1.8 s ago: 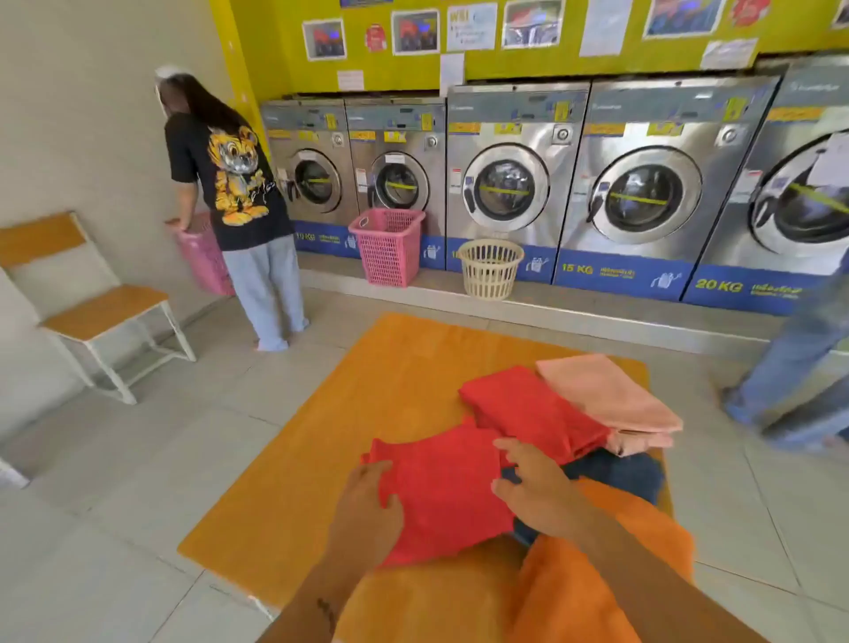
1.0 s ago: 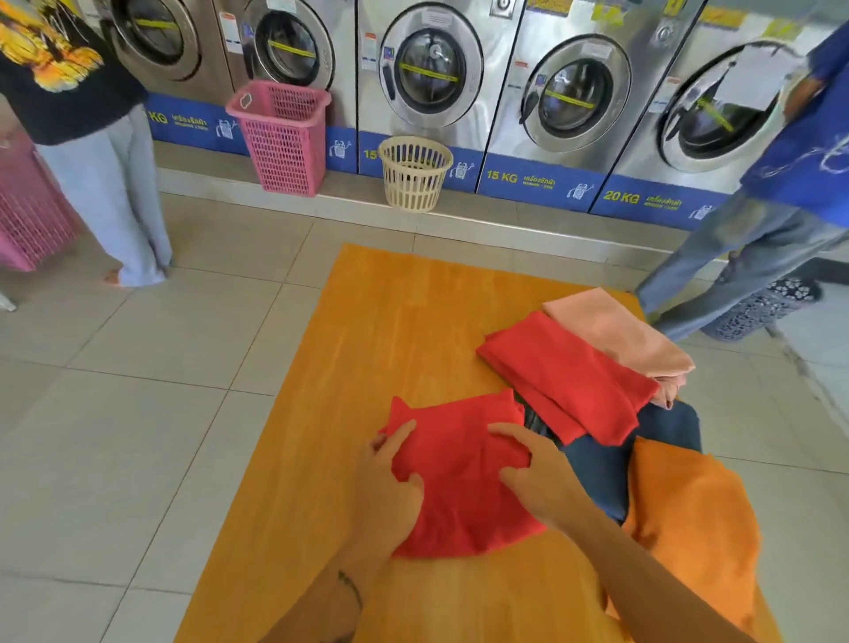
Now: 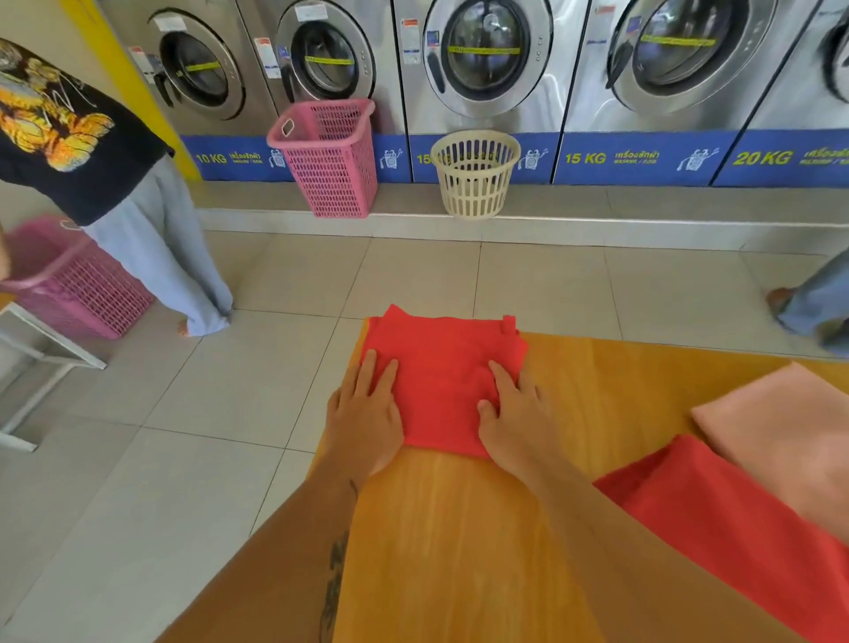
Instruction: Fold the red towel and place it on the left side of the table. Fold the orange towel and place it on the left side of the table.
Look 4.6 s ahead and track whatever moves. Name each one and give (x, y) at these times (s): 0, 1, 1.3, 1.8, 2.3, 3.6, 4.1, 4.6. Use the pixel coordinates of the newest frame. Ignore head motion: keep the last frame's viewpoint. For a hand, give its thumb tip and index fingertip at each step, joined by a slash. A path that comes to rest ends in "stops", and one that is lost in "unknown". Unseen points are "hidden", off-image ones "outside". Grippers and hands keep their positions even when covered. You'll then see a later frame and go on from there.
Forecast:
red folded cloth: (730, 544) (765, 603) (743, 589) (729, 581) outside (398, 555) stops
left hand: (393, 396)/(392, 357) (657, 571)/(668, 509) (664, 522)/(656, 469) (695, 503)/(669, 439) (588, 601)/(600, 501) outside/(454, 623) outside outside
right hand: (483, 397)/(495, 359) outside outside outside outside outside outside outside

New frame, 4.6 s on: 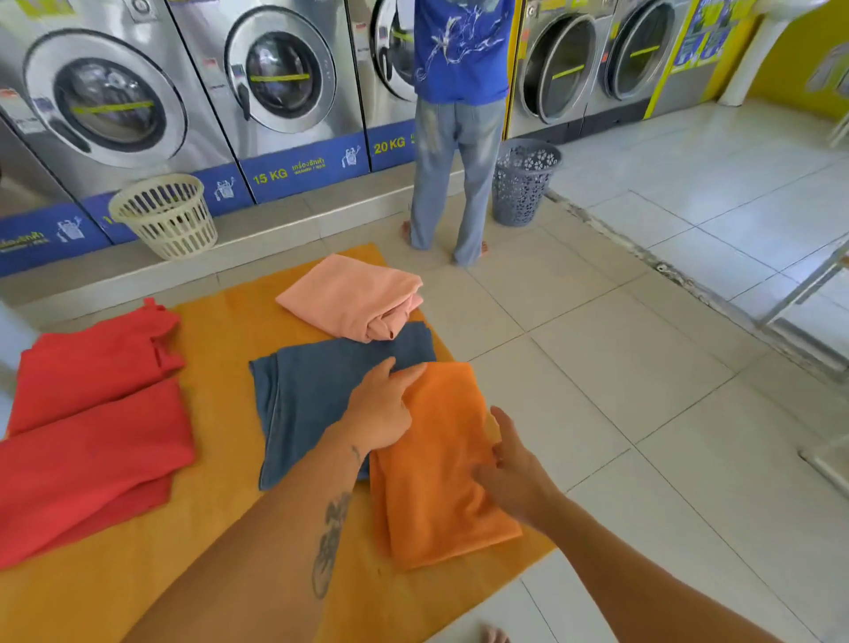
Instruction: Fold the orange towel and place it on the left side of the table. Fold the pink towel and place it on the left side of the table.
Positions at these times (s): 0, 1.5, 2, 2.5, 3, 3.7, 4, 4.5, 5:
orange folded cloth: (438, 461) (394, 440) (363, 445) (285, 501) (222, 522) (127, 609) (120, 584) stops
left hand: (396, 402)/(421, 364) (328, 441)/(318, 383) (286, 463)/(293, 418) (174, 533)/(182, 482) (100, 561)/(107, 510) outside (27, 519)/(32, 470) (301, 370)/(295, 330) (368, 346)/(377, 324)
right hand: (477, 468)/(487, 407) (452, 416)/(465, 375) (435, 405)/(425, 362) (351, 479)/(357, 427) (268, 477)/(240, 443) (188, 531)/(176, 513) (256, 452)/(258, 418) (392, 330)/(409, 302) (388, 291)/(404, 274)

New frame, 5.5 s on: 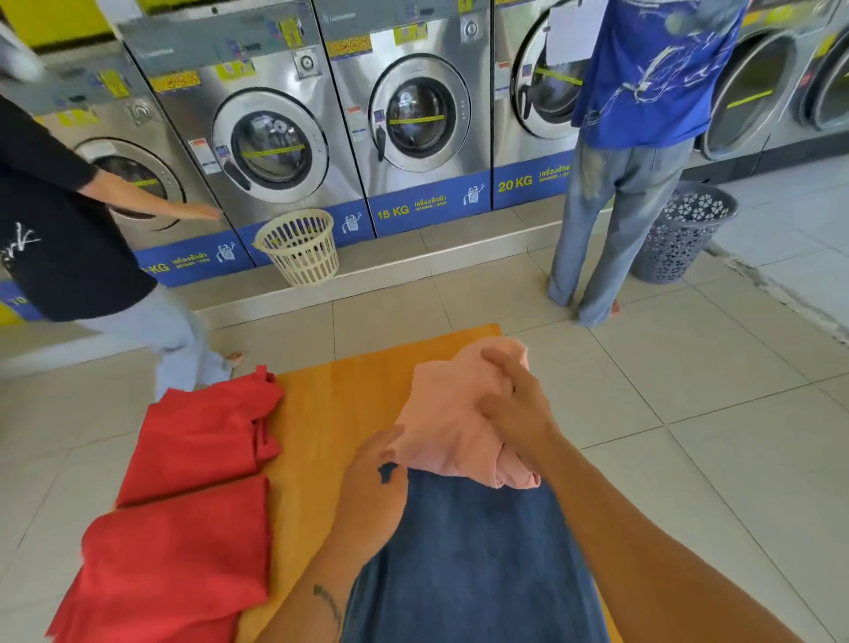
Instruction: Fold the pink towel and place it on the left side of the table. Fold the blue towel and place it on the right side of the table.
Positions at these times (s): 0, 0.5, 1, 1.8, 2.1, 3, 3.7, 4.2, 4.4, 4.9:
pink folded cloth: (462, 415) (315, 605) outside outside outside stops
folded blue jeans: (471, 563) (471, 563) (471, 563) (471, 563) (471, 563) (473, 563) (441, 399) (431, 400) (437, 397) (437, 397)
left hand: (400, 465)/(408, 427) (214, 577)/(213, 515) outside outside outside (410, 621)/(386, 546) (390, 425)/(367, 392) (319, 476)/(332, 449) (254, 537)/(265, 505) (39, 638)/(41, 602)
right hand: (483, 399)/(477, 351) (339, 611)/(351, 495) outside outside outside/(337, 632) (529, 601)/(527, 510) (484, 405)/(477, 361) (461, 438)/(458, 393) (406, 484)/(403, 434) (251, 577)/(256, 529)

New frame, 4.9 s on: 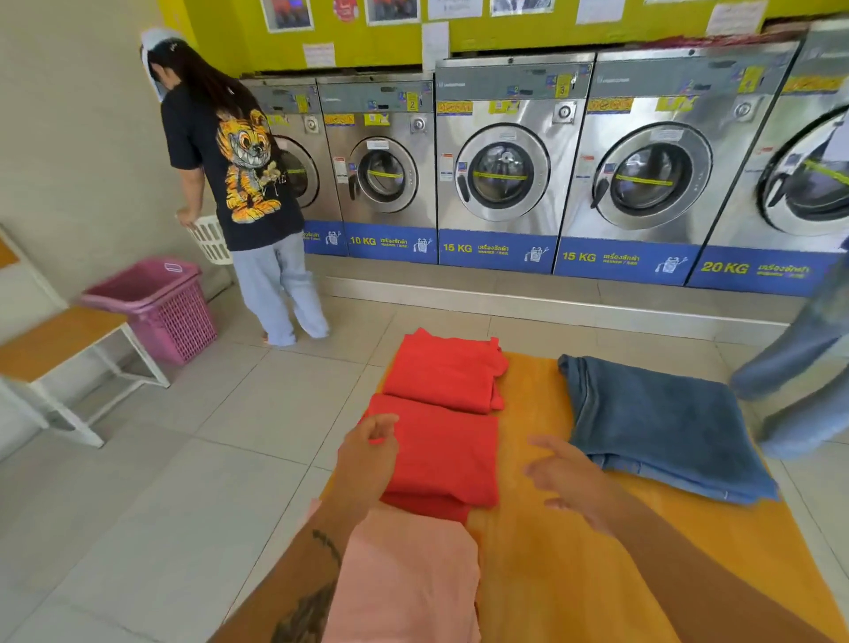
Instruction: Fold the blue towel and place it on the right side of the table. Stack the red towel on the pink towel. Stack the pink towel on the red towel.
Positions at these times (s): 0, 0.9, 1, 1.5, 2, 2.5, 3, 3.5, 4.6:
red folded cloth: (435, 455) (403, 431) (403, 407) (444, 354) (430, 365) stops
pink folded cloth: (405, 578) (405, 578) (405, 578) (405, 578) (405, 578) (362, 598) (359, 618) (358, 622) (351, 604)
left hand: (390, 442)/(401, 420) (380, 420)/(378, 383) (383, 397)/(376, 362) (415, 367)/(419, 346) (368, 421)/(380, 402) (328, 518)/(350, 483) (334, 542)/(343, 496) (337, 550)/(337, 487) (323, 540)/(329, 490)
right hand: (528, 476)/(525, 447) (438, 425)/(457, 389) (442, 400)/(460, 363) (479, 362)/(494, 346) (482, 421)/(491, 391) (444, 551)/(449, 511) (444, 562)/(437, 528) (442, 587)/(459, 531) (423, 609)/(477, 552)

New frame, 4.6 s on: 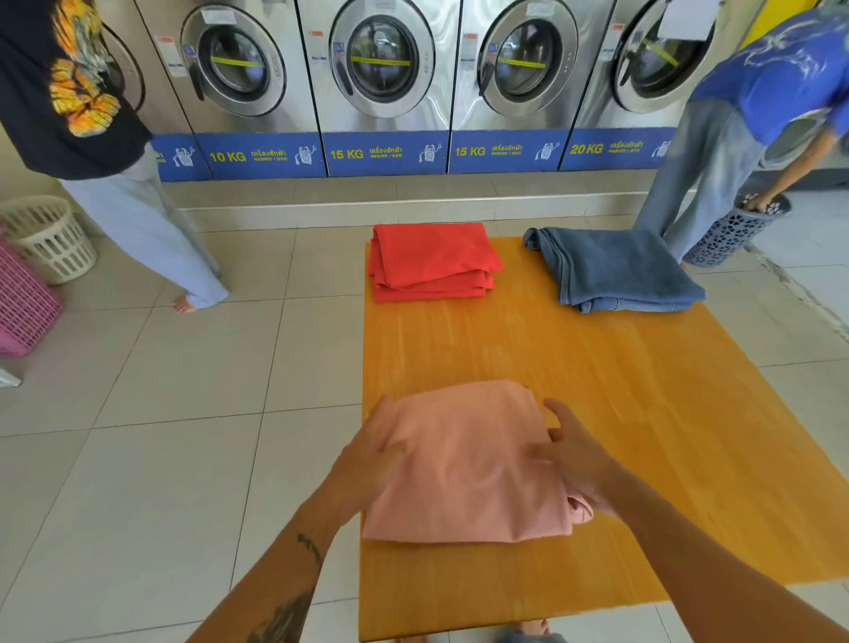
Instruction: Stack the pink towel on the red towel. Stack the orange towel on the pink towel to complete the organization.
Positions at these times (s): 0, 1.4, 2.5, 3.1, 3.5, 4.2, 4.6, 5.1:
orange folded cloth: (520, 381) (520, 381) (520, 381) (520, 381) (467, 462) (479, 430) (469, 391) (455, 228)
pink folded cloth: (471, 464) (471, 308) (449, 225) (451, 233) stops
left hand: (412, 430)/(388, 391) (405, 271)/(414, 243) (396, 234)/(399, 218) (379, 359)/(381, 339) (403, 434)/(402, 397) (446, 402)/(427, 368) (416, 371)/(425, 345) (406, 222)/(405, 190)
right hand: (521, 448)/(539, 395) (499, 262)/(495, 229) (476, 240)/(474, 220) (515, 321)/(511, 300) (511, 431)/(511, 390) (509, 409)/(540, 370) (518, 375)/(505, 341) (495, 215)/(487, 188)

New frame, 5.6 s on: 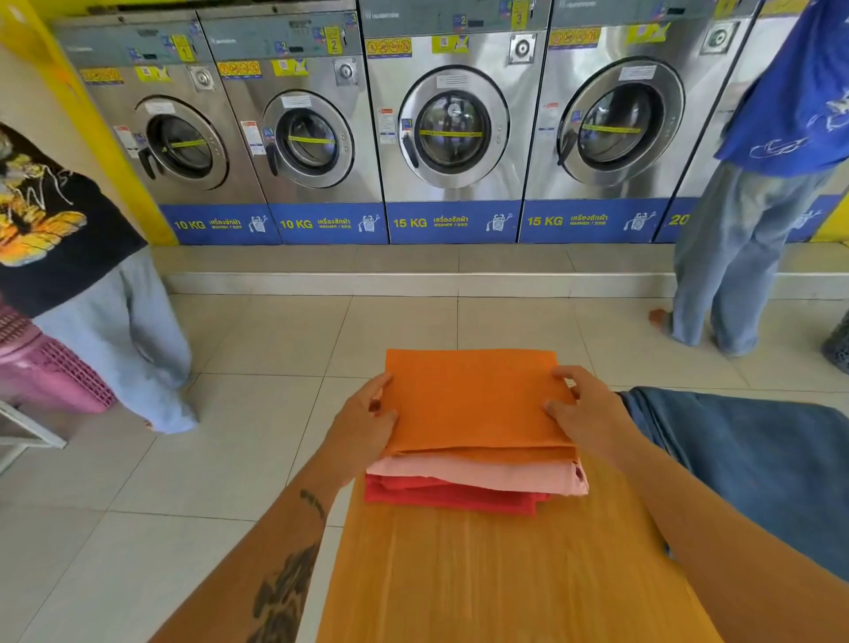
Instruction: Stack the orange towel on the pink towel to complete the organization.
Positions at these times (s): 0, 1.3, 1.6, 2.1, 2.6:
orange folded cloth: (475, 403) (469, 410) (473, 414) (476, 410) (470, 422)
left hand: (390, 406)/(389, 368) (381, 385)/(379, 374) (375, 380)/(373, 362) (377, 358)/(373, 341) (450, 386)/(448, 359)
right hand: (546, 400)/(552, 369) (563, 407)/(562, 393) (562, 421)/(567, 401) (567, 375)/(560, 357) (493, 392)/(494, 361)

